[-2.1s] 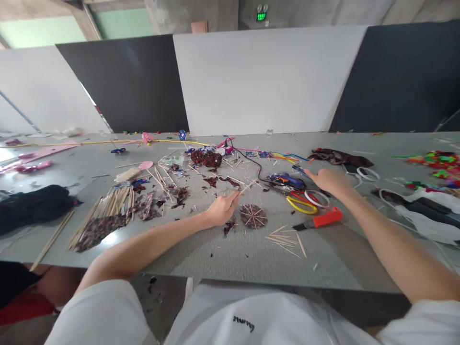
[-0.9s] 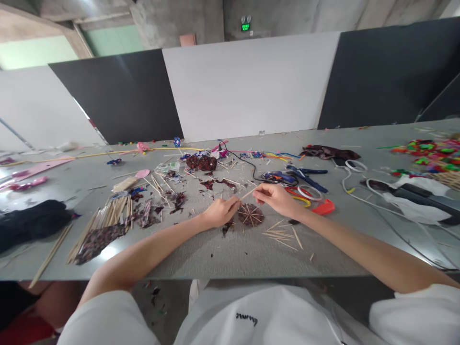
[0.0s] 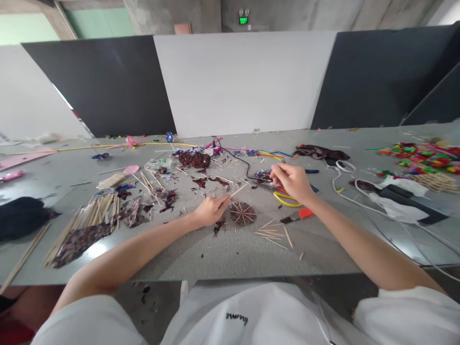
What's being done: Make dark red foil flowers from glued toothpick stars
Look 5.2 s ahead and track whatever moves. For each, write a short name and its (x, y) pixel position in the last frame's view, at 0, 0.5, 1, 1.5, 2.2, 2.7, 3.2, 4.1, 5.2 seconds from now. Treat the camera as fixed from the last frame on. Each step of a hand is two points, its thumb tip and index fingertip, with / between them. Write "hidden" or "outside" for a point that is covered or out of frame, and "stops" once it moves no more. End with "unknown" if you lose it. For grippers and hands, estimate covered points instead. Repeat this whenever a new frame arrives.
thin wooden stick: (236, 193) (239, 197) (241, 203) (240, 202) (226, 198) (233, 200) (235, 204) hidden (231, 193)
white tape roll: (301, 192) (301, 192) (301, 192) (300, 191) (237, 201) (236, 206) (237, 209) (241, 205) (244, 189)
left hand: (229, 201)/(232, 202) (231, 205)/(233, 207) (231, 210)/(228, 215) (230, 209)/(226, 215) (231, 205)/(227, 206) (231, 206)/(222, 211) (234, 210)/(225, 213) unknown
right hand: (272, 166)/(273, 179) (292, 156)/(295, 175) (292, 163)/(301, 177) (289, 192)/(302, 195) (247, 202)/(247, 206) (243, 209)/(242, 215) (242, 213)/(250, 218) (250, 203)/(247, 211) (249, 196)/(248, 193)

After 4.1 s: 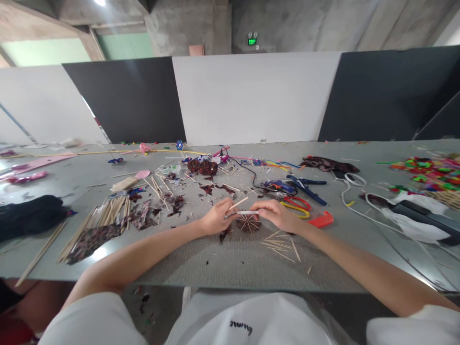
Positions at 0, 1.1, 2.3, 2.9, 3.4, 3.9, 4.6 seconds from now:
thin wooden stick: hidden (237, 201) (240, 204) (241, 204) (242, 205) (242, 206) (245, 208)
white tape roll: (247, 213) (251, 197) stops
right hand: (256, 211)/(253, 219) (256, 205)/(254, 202) (255, 202)/(249, 208) (254, 202)/(247, 205) (255, 202)/(247, 205) (255, 201)/(248, 204) (256, 202)/(251, 209)

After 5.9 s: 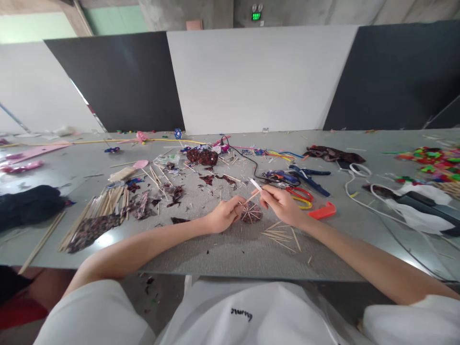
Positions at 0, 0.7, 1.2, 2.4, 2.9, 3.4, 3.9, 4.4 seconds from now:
white tape roll: (258, 187) (256, 188) (256, 189) (254, 191) (252, 192) stops
left hand: (243, 206)/(244, 209) (244, 207)/(246, 216) (242, 207)/(250, 212) (245, 206)/(242, 211) (245, 205)/(243, 215) (244, 206)/(242, 215) (246, 208)/(242, 219) (247, 209)/(241, 210)
right hand: (261, 192)/(253, 195) (260, 196)/(251, 198) (260, 198)/(249, 196) (259, 201)/(247, 197) (258, 201)/(255, 209) (258, 200)/(254, 205) (256, 202)/(258, 211) (256, 201)/(258, 211)

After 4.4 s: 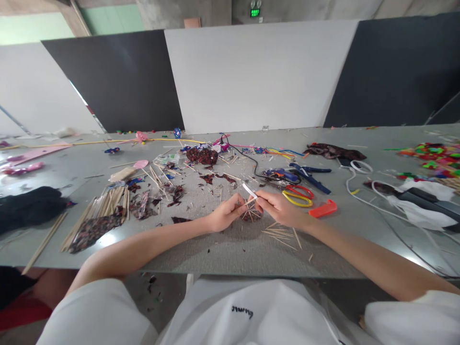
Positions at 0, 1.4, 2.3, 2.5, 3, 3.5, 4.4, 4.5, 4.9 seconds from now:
left hand: (247, 207)/(241, 209) (244, 204)/(238, 216) (244, 206)/(238, 210) (244, 206)/(238, 211) (245, 207)/(237, 218) (247, 208)/(245, 216) (245, 206)/(241, 213) stops
right hand: (256, 200)/(258, 209) (254, 202)/(257, 211) (255, 201)/(255, 209) (255, 201)/(255, 209) (253, 204)/(254, 213) (252, 205)/(252, 213) stops

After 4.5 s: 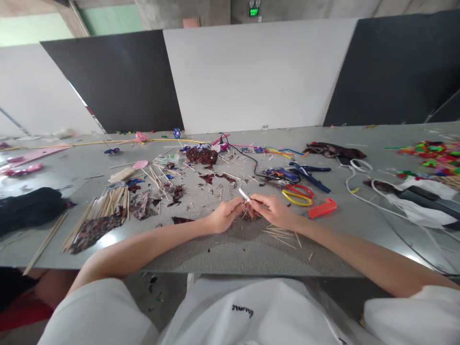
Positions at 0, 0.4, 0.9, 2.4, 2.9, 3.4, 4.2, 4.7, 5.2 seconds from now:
thin wooden stick: (244, 204) (244, 205) hidden hidden hidden hidden (243, 221) (242, 212) (242, 213)
white tape roll: (245, 196) (245, 195) (245, 196) (244, 203) (241, 207) (241, 207) (268, 174) stops
left hand: (245, 205)/(242, 213) (243, 203)/(240, 215) (249, 206)/(245, 210) (249, 209)/(239, 220) (248, 210)/(235, 225) (250, 209)/(240, 224) (251, 210)/(247, 219) (247, 199)/(243, 209) (247, 197)/(245, 212)
right hand: (250, 203)/(250, 212) (250, 205)/(250, 214) (250, 205)/(253, 214) (248, 211)/(257, 219) (248, 215)/(260, 223) (247, 212)/(256, 221) (273, 175)/(272, 187) stops

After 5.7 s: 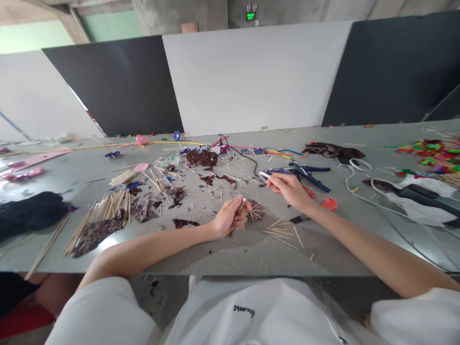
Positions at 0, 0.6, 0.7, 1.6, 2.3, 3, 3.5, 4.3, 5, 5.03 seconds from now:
thin wooden stick: (241, 212) (242, 214) (242, 214) (244, 214) (250, 210) hidden hidden (239, 193) (235, 193) (235, 193)
white tape roll: (267, 178) (266, 178) (266, 178) (269, 175) (287, 158) (310, 163) (311, 162) (297, 170) (284, 175) (284, 176)
left hand: (245, 195)/(249, 210) (249, 197)/(243, 211) (249, 197)/(244, 211) (249, 197)/(244, 211) (262, 197)/(253, 217) (338, 207)/(323, 211) (323, 166)/(309, 180) (247, 179)/(244, 195) (242, 178)/(240, 192) (242, 178)/(240, 192)
right hand: (269, 176)/(270, 188) (269, 177)/(270, 189) (269, 177)/(270, 189) (271, 173)/(276, 187) (292, 159)/(291, 169) (319, 162)/(314, 172) (311, 168)/(310, 172) (297, 172)/(300, 181) (283, 183)/(280, 186) (283, 183)/(282, 186)

